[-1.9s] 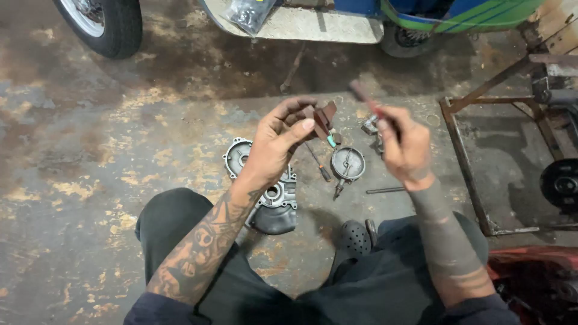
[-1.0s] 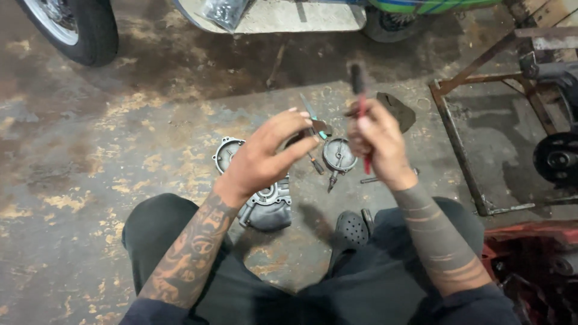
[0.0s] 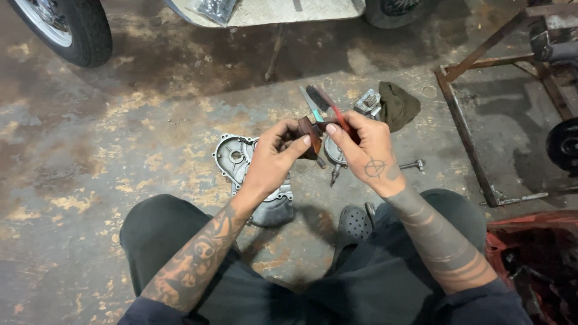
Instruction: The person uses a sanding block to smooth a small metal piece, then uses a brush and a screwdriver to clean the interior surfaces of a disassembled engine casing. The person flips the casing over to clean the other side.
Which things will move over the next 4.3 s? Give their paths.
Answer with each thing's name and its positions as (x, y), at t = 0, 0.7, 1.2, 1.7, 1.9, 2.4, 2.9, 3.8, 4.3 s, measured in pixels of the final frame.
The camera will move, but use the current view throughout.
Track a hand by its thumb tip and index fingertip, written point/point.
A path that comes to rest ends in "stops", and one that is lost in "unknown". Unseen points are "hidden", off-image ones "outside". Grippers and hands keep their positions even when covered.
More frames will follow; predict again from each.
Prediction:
small reddish-brown flanged part: (312, 134) (270, 100) (276, 110) (271, 109) (272, 109) (271, 110) (253, 108) (299, 125) (289, 125)
red-handled brush: (339, 116) (304, 130) (301, 128) (300, 129) (298, 125) (297, 128) (319, 134) (337, 139) (352, 111)
left hand: (311, 139)/(310, 131) (267, 107)/(262, 111) (280, 117)/(276, 120) (271, 113)/(268, 117) (275, 116)/(271, 120) (273, 110)/(272, 114) (251, 110)/(250, 117) (299, 135)/(296, 132) (288, 126)/(289, 130)
right hand: (328, 126)/(329, 130) (320, 150)/(302, 122) (312, 146)/(297, 119) (309, 147)/(296, 119) (307, 146)/(292, 117) (308, 146)/(293, 119) (329, 149)/(315, 119) (340, 143)/(335, 135) (355, 118)/(355, 113)

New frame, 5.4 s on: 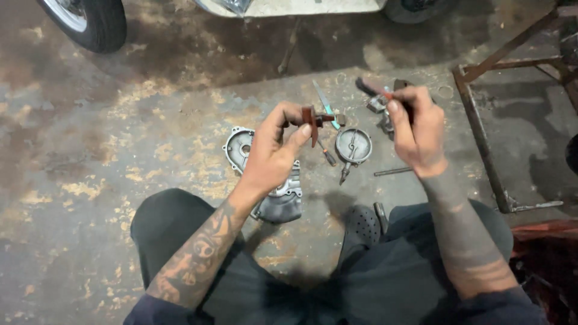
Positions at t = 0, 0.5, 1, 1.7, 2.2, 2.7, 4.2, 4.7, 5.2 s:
small reddish-brown flanged part: (313, 121) (315, 117) (328, 139) (329, 148) (331, 148) (332, 144) (331, 133) (328, 133) (322, 139)
red-handled brush: (388, 96) (367, 106) (376, 112) (369, 128) (366, 127) (351, 130) (385, 111) (386, 115) (384, 120)
left hand: (312, 130)/(311, 127) (312, 127)/(310, 123) (313, 143)/(319, 144) (317, 147)/(322, 147) (314, 148)/(323, 148) (317, 145)/(323, 141) (327, 146)/(325, 137) (325, 145)/(321, 136) (322, 146)/(322, 125)
right hand: (393, 102)/(390, 97) (368, 113)/(370, 107) (369, 113)/(366, 110) (366, 129)/(361, 131) (363, 130)/(361, 133) (342, 141)/(342, 144) (375, 109)/(369, 111) (374, 115)/(371, 114) (366, 121)/(369, 116)

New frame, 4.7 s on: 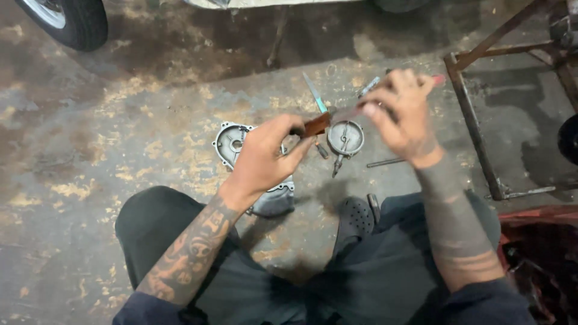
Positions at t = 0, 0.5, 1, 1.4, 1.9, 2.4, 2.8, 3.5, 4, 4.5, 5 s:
small reddish-brown flanged part: (313, 126) (307, 132) (296, 134) (297, 136) (304, 127) (306, 128) (303, 122) (304, 132) (304, 132) (300, 127) (299, 123)
red-handled brush: (375, 103) (372, 109) (350, 118) (343, 117) (364, 113) (370, 107) (406, 93) (354, 117) (362, 103) (354, 119) (367, 107)
left hand: (311, 139)/(307, 130) (308, 139)/(307, 118) (307, 142)/(300, 113) (310, 145)/(301, 110) (308, 142)/(286, 97) (314, 139)/(298, 102) (300, 141)/(278, 99) (311, 150)/(297, 107) (313, 139)/(296, 106) (298, 135)/(276, 107) (307, 137)/(288, 106)
right hand: (362, 104)/(360, 103) (354, 110)/(357, 105) (328, 128)/(340, 119) (323, 127)/(332, 118) (335, 120)/(349, 114) (351, 111)/(370, 103) (392, 95)/(408, 93) (334, 131)/(345, 124) (344, 110)/(361, 99) (334, 122)/(348, 115) (355, 110)/(364, 101)

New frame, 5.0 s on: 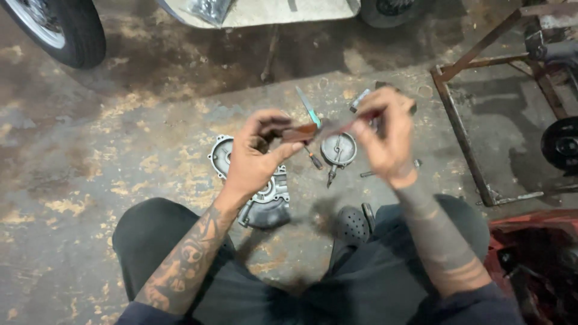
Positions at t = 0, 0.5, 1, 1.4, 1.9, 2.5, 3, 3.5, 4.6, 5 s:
small reddish-brown flanged part: (297, 133) (310, 140) (311, 141) (308, 145) (307, 147) (310, 150) (307, 143) (303, 138) (292, 128) (293, 136)
red-handled brush: (361, 119) (375, 108) (384, 106) (372, 121) (353, 129) (351, 137) (354, 130) (339, 128) (360, 113) (340, 128)
left hand: (304, 146)/(287, 117) (302, 148)/(306, 128) (307, 148)/(310, 128) (311, 149)/(301, 124) (311, 150)/(302, 133) (308, 150)/(294, 143) (309, 146)/(283, 126) (309, 150)/(290, 119) (303, 141)/(296, 113) (318, 152)/(310, 128)
right hand: (349, 122)/(358, 113) (370, 109)/(371, 102) (377, 107)/(383, 102) (364, 121)/(369, 117) (345, 131)/(352, 125) (338, 142)/(349, 134) (339, 134)/(350, 128) (331, 131)/(340, 125) (349, 116)/(356, 111) (322, 132)/(337, 126)

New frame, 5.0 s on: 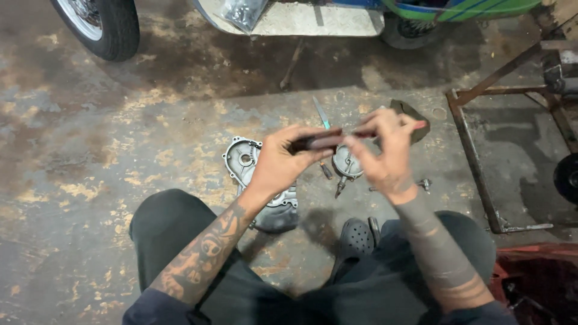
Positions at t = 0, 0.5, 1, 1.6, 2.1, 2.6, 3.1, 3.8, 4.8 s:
small reddish-brown flanged part: (314, 139) (322, 139) (327, 135) (327, 141) (327, 141) (327, 138) (333, 143) (320, 132) (318, 133)
red-handled brush: (359, 136) (388, 126) (392, 132) (382, 136) (381, 135) (424, 125) (400, 142) (418, 113) (359, 138)
left hand: (337, 157)/(331, 132) (327, 155)/(325, 133) (324, 149)/(322, 131) (320, 143)/(332, 133) (324, 146)/(333, 136) (313, 145)/(317, 134) (318, 153)/(322, 140) (311, 145)/(305, 142) (315, 146)/(298, 117)
right hand: (342, 138)/(357, 134) (374, 126)/(385, 124) (373, 132)/(386, 129) (361, 137)/(376, 134) (361, 134)/(375, 132) (413, 124)/(426, 117) (385, 145)/(401, 142) (408, 111)/(419, 114) (359, 159)/(353, 125)

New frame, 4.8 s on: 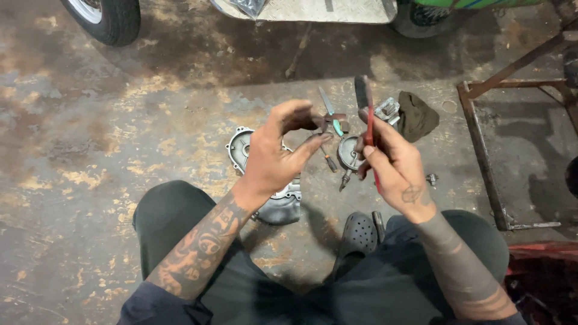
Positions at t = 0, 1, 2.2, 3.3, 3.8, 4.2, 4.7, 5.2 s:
small reddish-brown flanged part: (329, 121) (314, 119) (292, 89) (277, 97) (277, 93) (318, 122) (286, 92) (286, 102)
red-handled brush: (369, 128) (339, 142) (323, 136) (332, 144) (330, 142) (340, 127) (323, 151) (337, 143)
left hand: (325, 135)/(309, 104) (311, 122)/(315, 118) (288, 100)/(287, 92) (270, 102)/(262, 97) (264, 88)/(266, 89) (321, 119)/(314, 114) (272, 87)/(272, 86) (274, 98)/(277, 91)
right hand: (369, 150)/(364, 115) (348, 167)/(335, 130) (329, 163)/(322, 134) (331, 160)/(331, 132) (332, 156)/(325, 136) (340, 143)/(336, 116) (328, 167)/(320, 146) (340, 156)/(334, 135)

